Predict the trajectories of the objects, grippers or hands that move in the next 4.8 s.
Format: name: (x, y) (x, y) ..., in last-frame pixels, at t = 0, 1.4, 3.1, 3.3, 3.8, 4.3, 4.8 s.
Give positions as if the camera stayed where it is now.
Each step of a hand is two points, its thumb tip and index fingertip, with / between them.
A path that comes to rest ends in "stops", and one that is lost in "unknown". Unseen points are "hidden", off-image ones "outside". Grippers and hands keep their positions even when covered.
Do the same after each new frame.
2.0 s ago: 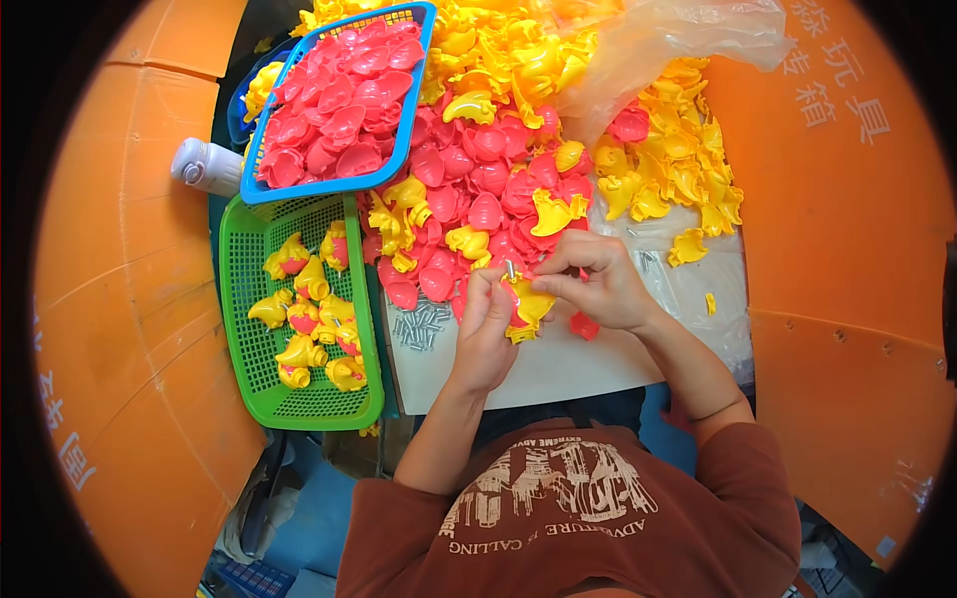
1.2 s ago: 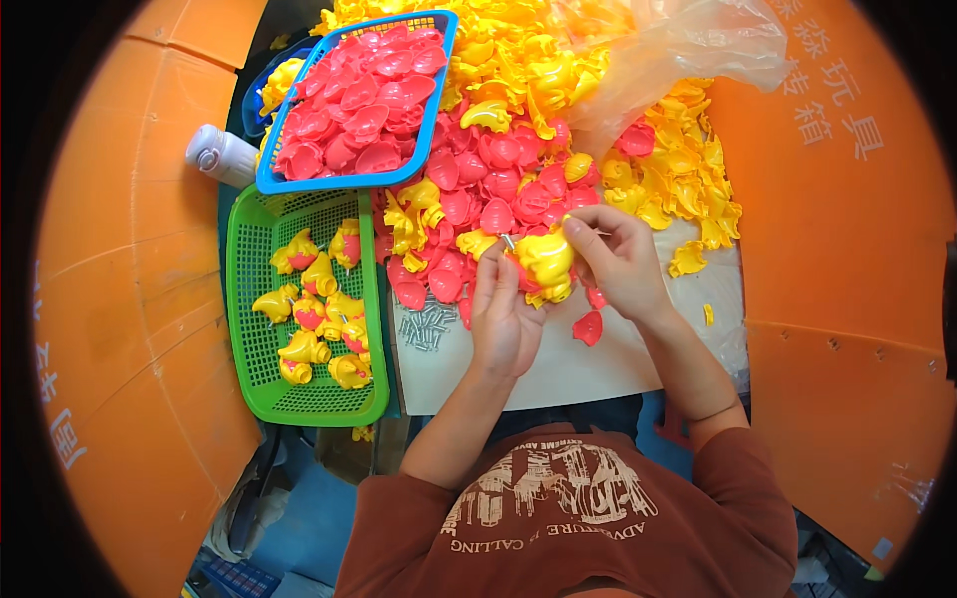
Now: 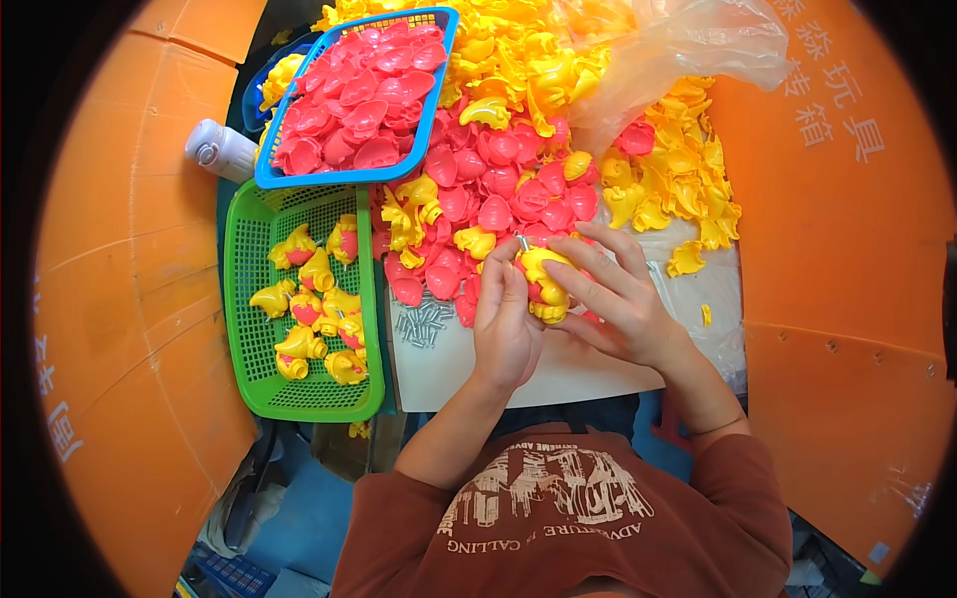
left hand: (505, 267)/(525, 239) (532, 298)/(522, 257) (499, 265)/(527, 232) (501, 264)/(530, 233) (511, 271)/(538, 242) (509, 267)/(542, 240) (556, 295)/(542, 246)
right hand: (562, 321)/(553, 268) (585, 268)/(566, 240) (545, 337)/(546, 267) (553, 333)/(555, 265) (561, 340)/(555, 271) (563, 342)/(555, 276) (584, 298)/(584, 238)

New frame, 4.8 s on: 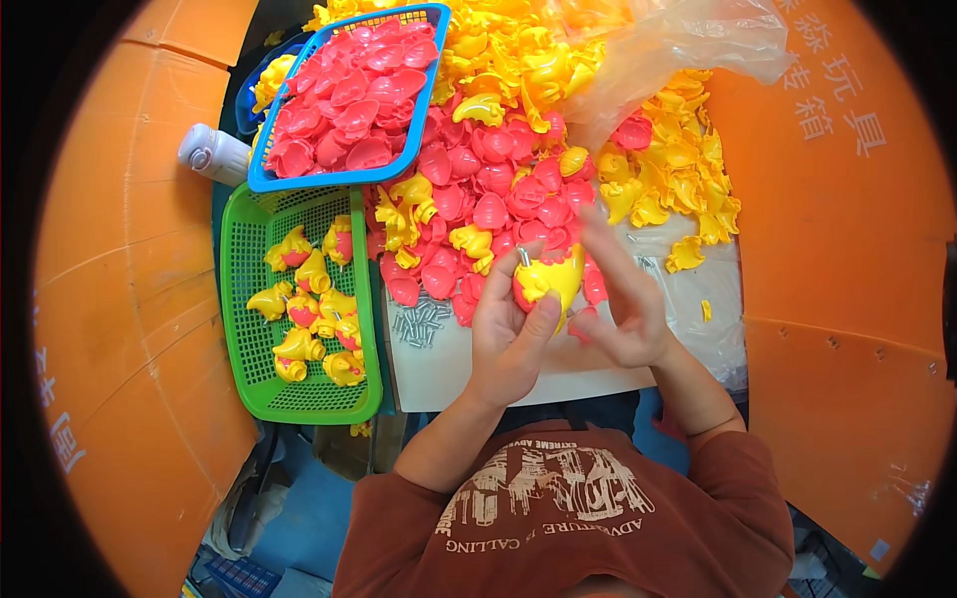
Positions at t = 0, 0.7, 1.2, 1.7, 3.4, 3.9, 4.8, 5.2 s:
yellow and pink toy body with metal pin: (546, 287) (552, 278) (557, 266) (551, 274) (551, 280) (554, 280) (567, 275) (449, 318)
yellow toy half shell: (553, 280) (555, 265) (566, 259) (562, 266) (560, 276) (559, 269) (571, 269) (447, 314)
left hand: (550, 295)/(535, 245) (564, 300)/(540, 243) (573, 295)/(533, 237) (549, 291)/(525, 239) (547, 310)/(529, 250) (538, 294)/(531, 253) (572, 296)/(545, 259) (438, 338)/(410, 300)
right hand: (579, 298)/(577, 236) (586, 254)/(572, 241) (581, 209)/(566, 217) (558, 296)/(553, 235) (561, 316)/(545, 243) (567, 289)/(556, 237) (591, 238)/(549, 261) (543, 288)/(511, 267)

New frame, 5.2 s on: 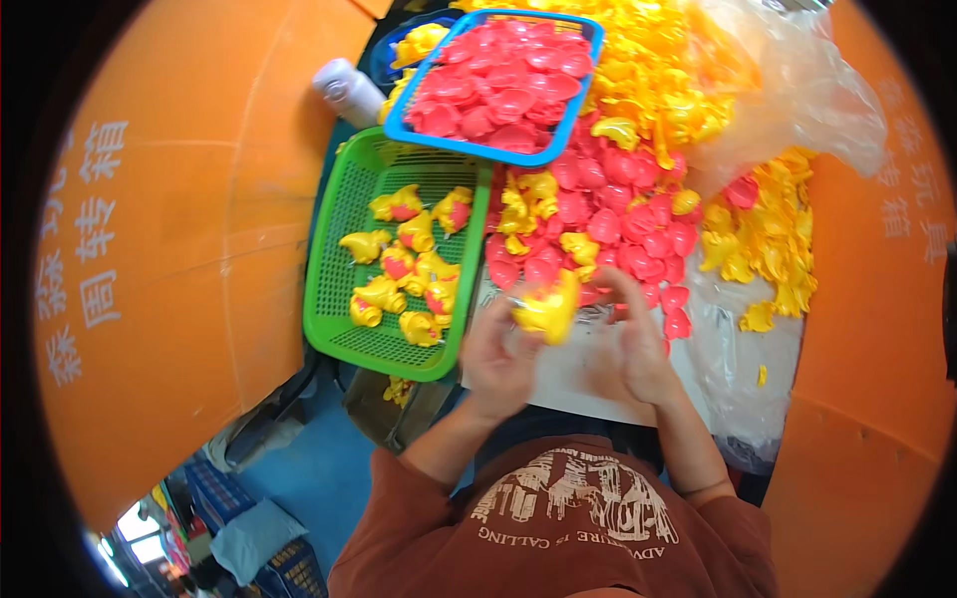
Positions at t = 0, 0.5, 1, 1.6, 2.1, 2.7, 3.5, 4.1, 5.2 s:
yellow and pink toy body with metal pin: (547, 308) (443, 238) stops
small yellow oval piece: (685, 202) (685, 202) (685, 202) (685, 202) (686, 201) (666, 243) (470, 166) (356, 140) hidden
left hand: (536, 321)/(522, 279) (371, 199)/(375, 187) (375, 89)/(374, 81) (422, 216)/(432, 193) (601, 338)/(608, 320) (628, 272)/(643, 246) (439, 255)/(440, 231) (353, 137)/(345, 143) (591, 344)/(603, 325)
right hand: (642, 305)/(616, 279) (707, 316)/(684, 313) (691, 320)/(681, 322) (698, 290)/(705, 279) (680, 217)/(690, 205) (661, 268)/(662, 254) (699, 264)/(725, 229) (745, 215)/(768, 199) (712, 280)/(724, 260)

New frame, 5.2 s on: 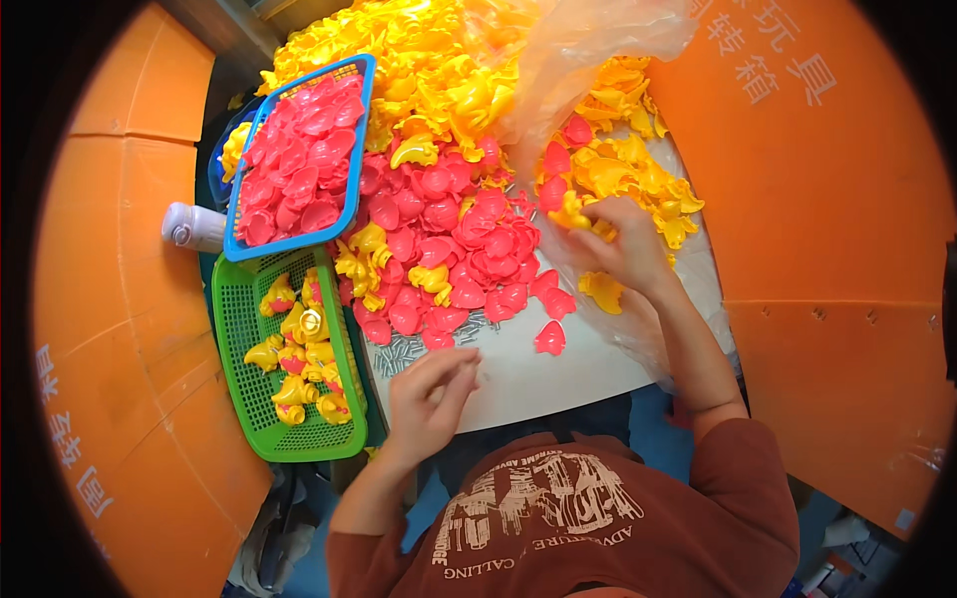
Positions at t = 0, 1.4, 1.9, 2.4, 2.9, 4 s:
yellow toy half shell: (571, 214) (508, 341) (516, 310) (510, 309) (514, 329) (492, 299)
small metal pin: hidden hidden (517, 282) (517, 292) (489, 294) (461, 288)
pink oval belly piece: (559, 303) (559, 303) hidden hidden hidden (509, 302)
left hand: (465, 368)/(470, 346) (494, 331)/(503, 320) (505, 302)/(513, 289) (500, 301)/(509, 292) (500, 318)/(506, 304) (474, 286)/(486, 269)
right hand: (574, 244)/(579, 218) (597, 260)/(595, 258) (524, 290)/(513, 275) (524, 294)/(514, 282) (502, 304)/(487, 291) (519, 331)/(510, 317)

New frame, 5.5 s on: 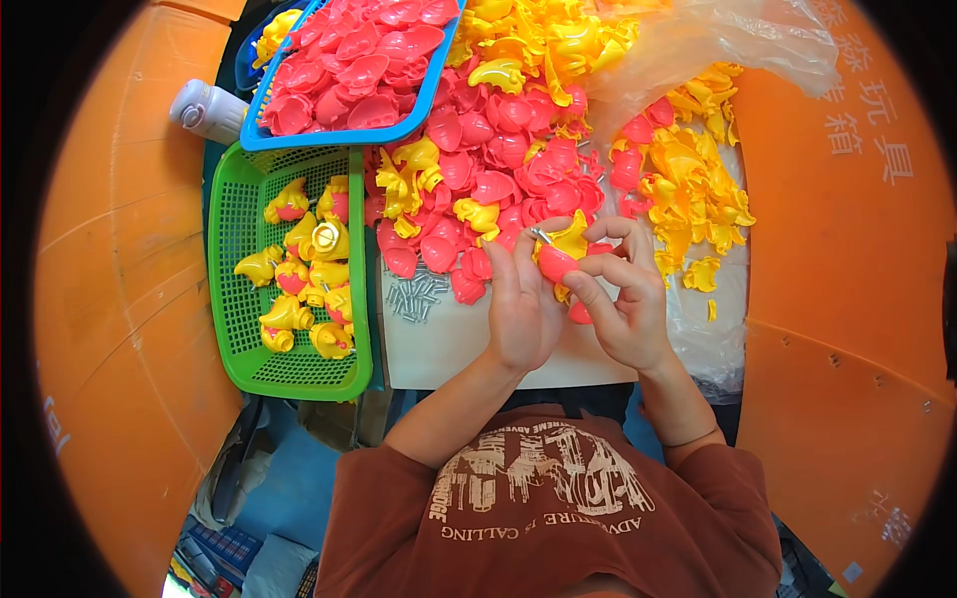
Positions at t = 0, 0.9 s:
left hand: (475, 238)/(562, 218) (519, 242)/(570, 223)
right hand: (571, 280)/(575, 270) (563, 298)/(578, 286)

